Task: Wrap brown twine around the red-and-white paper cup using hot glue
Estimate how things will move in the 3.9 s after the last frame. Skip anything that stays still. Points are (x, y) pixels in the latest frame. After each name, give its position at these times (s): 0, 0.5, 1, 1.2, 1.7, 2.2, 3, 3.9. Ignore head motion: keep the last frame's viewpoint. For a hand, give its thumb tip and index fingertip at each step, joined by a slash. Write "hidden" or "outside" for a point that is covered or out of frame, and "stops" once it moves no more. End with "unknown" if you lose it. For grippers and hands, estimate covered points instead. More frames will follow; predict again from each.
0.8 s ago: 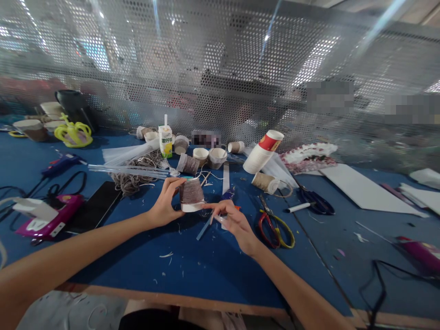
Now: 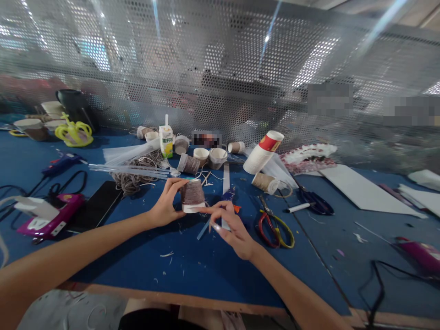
right hand: (215, 225)/(213, 230) (226, 207)/(220, 224) (220, 218)/(218, 226) (208, 228)/(205, 228) (213, 217)/(205, 222) (219, 221)/(217, 226) (232, 204)/(227, 220) (229, 196)/(228, 212)

